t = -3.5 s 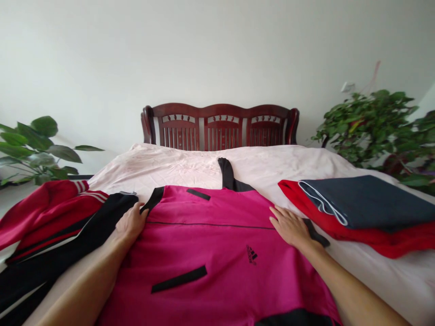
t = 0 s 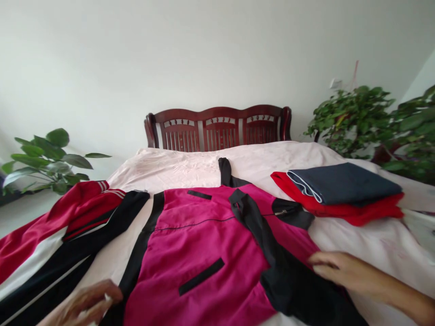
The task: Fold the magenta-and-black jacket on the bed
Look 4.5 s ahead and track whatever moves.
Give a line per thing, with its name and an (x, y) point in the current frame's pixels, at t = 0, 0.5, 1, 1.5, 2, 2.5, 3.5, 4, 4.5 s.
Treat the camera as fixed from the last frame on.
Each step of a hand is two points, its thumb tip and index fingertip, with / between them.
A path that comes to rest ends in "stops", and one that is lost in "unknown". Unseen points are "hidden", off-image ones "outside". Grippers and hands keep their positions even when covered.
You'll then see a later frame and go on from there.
magenta-and-black jacket: (217, 246) (217, 235) (211, 234) (212, 231) (210, 230) (217, 229) (218, 225) stops
right hand: (314, 262)/(307, 258) (264, 190)/(264, 192) (252, 186)/(256, 187) (239, 187)/(236, 180) (222, 179)/(224, 178) (218, 195)/(211, 193) (223, 225)/(224, 225) (246, 189)/(247, 190) (245, 189)/(245, 192)

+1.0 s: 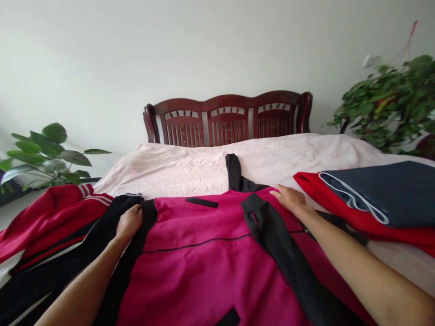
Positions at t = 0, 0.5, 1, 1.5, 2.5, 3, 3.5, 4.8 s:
magenta-and-black jacket: (217, 255) (219, 252) (216, 248) (225, 246) (227, 246) (233, 244) (231, 245) (247, 274)
left hand: (147, 208)/(147, 212) (176, 203)/(179, 199) (186, 219)/(186, 208) (187, 213)/(193, 204) (230, 199)/(224, 189) (200, 175)/(199, 177) unknown
right hand: (270, 191)/(274, 191) (253, 193)/(249, 184) (230, 181)/(233, 179) (226, 202)/(217, 198) (235, 251)/(236, 250) (265, 198)/(266, 199) (261, 196)/(262, 200) (283, 174)/(314, 134)

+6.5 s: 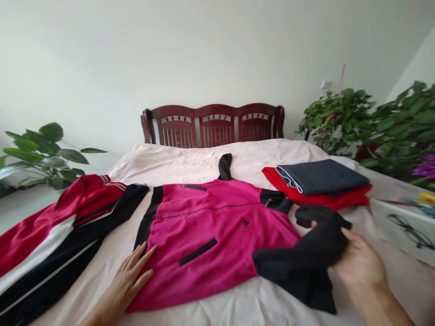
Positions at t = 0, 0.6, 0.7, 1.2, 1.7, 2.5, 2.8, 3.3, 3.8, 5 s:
magenta-and-black jacket: hidden (219, 239) (219, 238) (222, 240) (219, 239) (218, 237) (219, 236) (220, 238) (219, 235) (216, 217)
left hand: (147, 266)/(156, 247) (139, 276)/(148, 261) (142, 281)/(151, 265) (165, 262)/(167, 245) (137, 310)/(140, 309) (117, 306)/(130, 291) (114, 314)/(141, 288) (122, 314)/(144, 296) (120, 307)/(134, 287) (154, 234)/(160, 222)

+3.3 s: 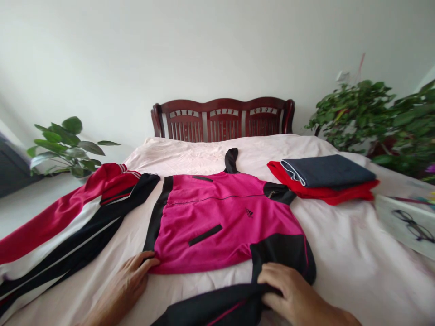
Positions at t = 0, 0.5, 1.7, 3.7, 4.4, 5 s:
magenta-and-black jacket: (224, 219) (223, 217) (221, 204) (216, 203) stops
left hand: (143, 272)/(160, 261) (141, 267)/(151, 254) (167, 214)/(172, 205) (145, 213)/(145, 202) (155, 209)/(151, 204) (153, 212)/(148, 207)
right hand: (266, 291)/(263, 290) (305, 255)/(294, 238) (246, 202)/(242, 195) (275, 197)/(263, 190) (277, 207)/(264, 200) (277, 212)/(262, 206)

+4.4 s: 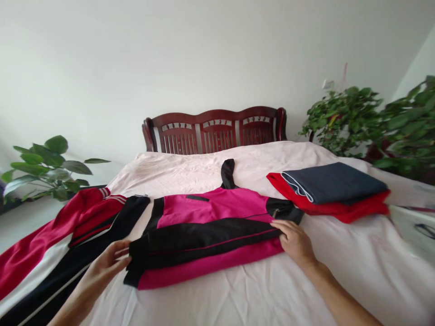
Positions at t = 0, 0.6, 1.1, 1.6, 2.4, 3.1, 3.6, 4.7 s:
left hand: (137, 251)/(134, 242) (136, 253)/(131, 244) (133, 249)/(130, 257) (135, 247)/(129, 235) (173, 260)/(179, 241) unknown
right hand: (286, 232)/(269, 223) (286, 238)/(268, 230) (284, 239)/(267, 231) (291, 240)/(281, 229) (244, 222)/(238, 209) (261, 209)/(257, 212) (231, 185)/(237, 186) (227, 183)/(229, 181)

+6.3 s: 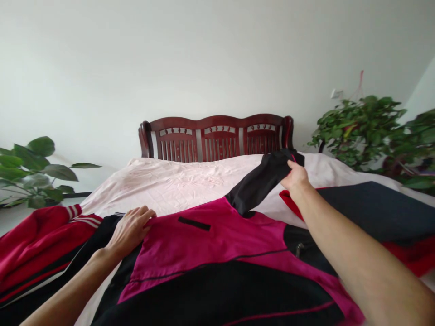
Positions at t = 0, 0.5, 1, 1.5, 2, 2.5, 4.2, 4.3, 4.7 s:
magenta-and-black jacket: (217, 264) (219, 271) (222, 270) (218, 273) (220, 270) (220, 272) (218, 274) (218, 274) (221, 280)
left hand: (152, 223)/(153, 224) (156, 263)/(170, 251) unknown

